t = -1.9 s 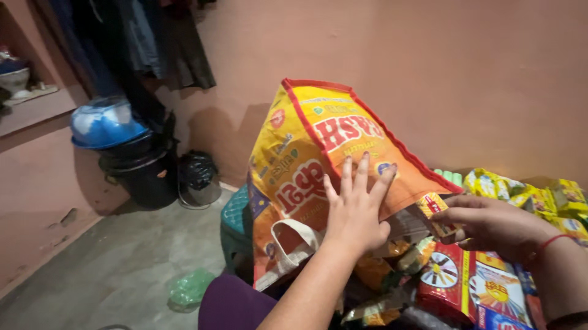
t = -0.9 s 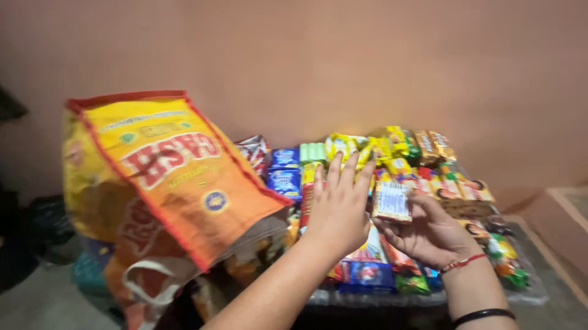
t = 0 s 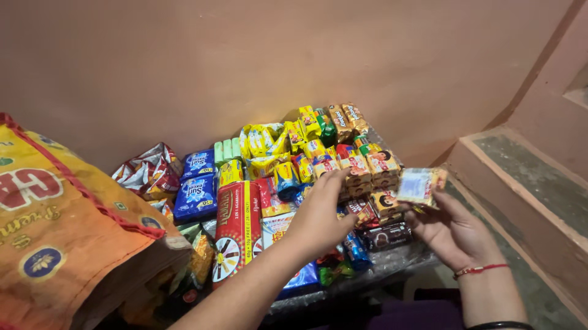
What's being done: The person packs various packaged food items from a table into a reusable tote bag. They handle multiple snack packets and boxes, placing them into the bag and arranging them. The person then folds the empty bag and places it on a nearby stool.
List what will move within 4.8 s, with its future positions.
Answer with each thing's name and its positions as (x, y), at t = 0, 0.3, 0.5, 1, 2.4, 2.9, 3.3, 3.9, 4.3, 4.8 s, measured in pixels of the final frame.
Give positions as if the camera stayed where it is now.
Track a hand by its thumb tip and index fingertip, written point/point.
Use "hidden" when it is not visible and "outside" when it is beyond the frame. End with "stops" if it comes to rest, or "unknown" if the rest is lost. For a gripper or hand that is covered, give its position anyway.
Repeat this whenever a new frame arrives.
yellow and orange tote bag: (69, 229) (69, 229) (69, 229) (69, 229) (69, 229) (69, 229) (69, 229) (83, 224) (60, 211) (56, 205)
small yellow Parle-G biscuit packet: (421, 186) (447, 180) (425, 182) (402, 187) (388, 193) (361, 210) (302, 247) hidden hidden hidden
left hand: (353, 216)/(345, 168) (351, 219)/(343, 175) (352, 225)/(348, 182) (346, 221)/(340, 183) (334, 220)/(325, 182) (297, 219)/(296, 175) (114, 269)/(97, 231) (43, 313)/outside outside outside
right hand: (439, 193)/(420, 187) (442, 196)/(456, 175) (420, 206)/(427, 171) (395, 204)/(404, 175) (386, 206)/(419, 189) (363, 186)/(373, 186) (194, 286)/(195, 220) (169, 223)/(163, 209) (65, 175)/(68, 161) (4, 151)/(18, 138)

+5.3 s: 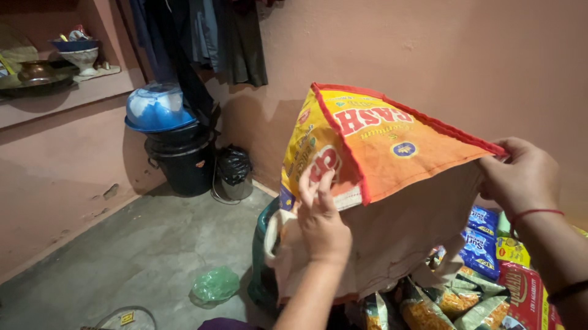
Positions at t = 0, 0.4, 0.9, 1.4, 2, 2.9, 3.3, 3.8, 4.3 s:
yellow and orange tote bag: (372, 183) (375, 179) (378, 185) (356, 195) (375, 193) (364, 187) (379, 189) (366, 186) (377, 179)
small yellow Parle-G biscuit packet: hidden (321, 208) (321, 208) (321, 208) (323, 217) hidden hidden (392, 227) (484, 250)
left hand: (333, 205)/(331, 170) (314, 187)/(327, 182) (285, 184)/(299, 164) (286, 164)/(297, 130) (285, 178)/(299, 151) (283, 178)/(297, 152) (300, 187)/(315, 151) (342, 206)/(368, 172) (386, 230)/(406, 181)
right hand: (483, 156)/(483, 152) (473, 148)/(476, 138) (450, 142)/(478, 116) (351, 200)/(349, 181) (334, 215)/(326, 203) (329, 237)/(323, 221) (323, 228)/(325, 214) (400, 228)/(387, 226) (507, 224)/(464, 240)

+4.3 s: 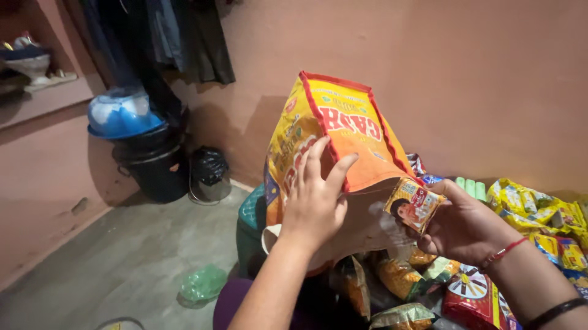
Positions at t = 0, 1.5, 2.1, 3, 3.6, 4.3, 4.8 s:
yellow and orange tote bag: (338, 160) (368, 194) stops
small yellow Parle-G biscuit packet: (413, 204) (544, 261) (587, 310) outside outside outside outside
left hand: (341, 199)/(350, 157) (464, 275)/(484, 221) (508, 274)/(544, 240) outside outside outside outside
right hand: (430, 183)/(402, 200) (574, 251)/(537, 251) outside/(579, 301) outside outside outside outside

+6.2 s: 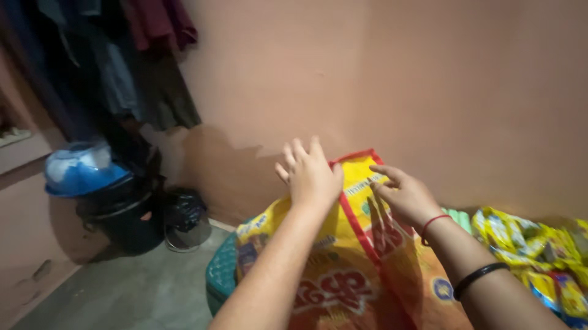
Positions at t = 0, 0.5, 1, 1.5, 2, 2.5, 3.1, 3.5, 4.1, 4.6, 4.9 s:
yellow and orange tote bag: (354, 257) (313, 217) (225, 182) (147, 187) (162, 179) (201, 168) (199, 175) (222, 173) (265, 193) (265, 225) (271, 232)
left hand: (335, 163)/(313, 137) (273, 144)/(274, 147) (184, 98)/(183, 83) (146, 116)/(138, 96) (82, 174)/(59, 189) (96, 208)/(95, 220) (73, 179)/(67, 188) (72, 154)/(75, 155) (164, 222)/(163, 211) (179, 230)/(152, 212) (180, 250)/(170, 233)
right hand: (374, 185)/(376, 168) (319, 153)/(326, 154) (214, 73)/(235, 105) (163, 78)/(165, 86) (130, 76)/(124, 63) (195, 73)/(191, 67) (238, 95)/(240, 95) (277, 97)/(280, 97) (334, 180)/(337, 170) (327, 213)/(328, 197) (323, 210)/(337, 176)

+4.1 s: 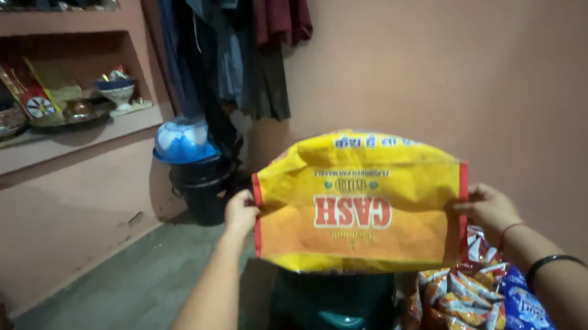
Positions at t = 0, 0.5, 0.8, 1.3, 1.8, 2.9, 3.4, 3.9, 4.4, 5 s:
yellow and orange tote bag: (358, 204) (353, 236) (357, 244) (357, 250) (352, 239) (341, 263) (335, 260) (327, 274) stops
left hand: (260, 212)/(261, 202) (275, 224)/(254, 201) (271, 244)/(263, 224) (278, 250)/(273, 218) (282, 236)/(285, 231) (304, 309)/(318, 278) (335, 293)/(324, 269) (332, 321)/(318, 261) (332, 320)/(323, 260) (337, 316)/(325, 258)
right hand: (454, 208)/(457, 196) (434, 242)/(434, 223) (430, 238)/(450, 203) (415, 227)/(415, 213) (417, 224)/(418, 222) (383, 261)/(380, 242) (370, 294)/(370, 275) (357, 269)/(360, 240) (356, 273)/(368, 251) (368, 275)/(393, 248)

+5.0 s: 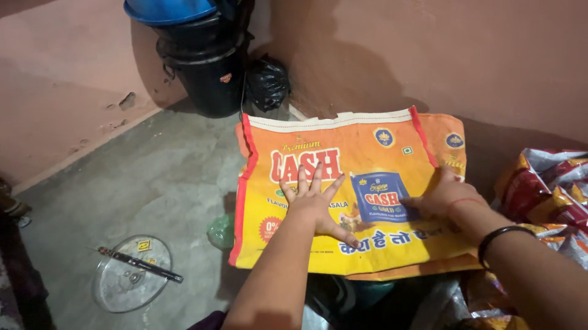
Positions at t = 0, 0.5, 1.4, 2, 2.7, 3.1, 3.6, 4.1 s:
yellow and orange tote bag: (349, 194) (360, 193) (394, 174) (454, 177) (414, 220) (381, 223) (357, 229) (366, 236)
left hand: (352, 251)/(343, 175) (366, 224)/(343, 175) (381, 165)/(370, 138) (423, 145)/(408, 131) (437, 174)/(444, 164) (318, 162)/(359, 166) (322, 179)/(329, 191) (323, 196)/(319, 195)
right hand: (400, 203)/(443, 170) (429, 192)/(448, 197) (477, 125)/(470, 103) (575, 99)/(564, 81) (474, 132)/(462, 154) (422, 152)/(380, 171) (353, 211)/(369, 190) (338, 241)/(343, 223)

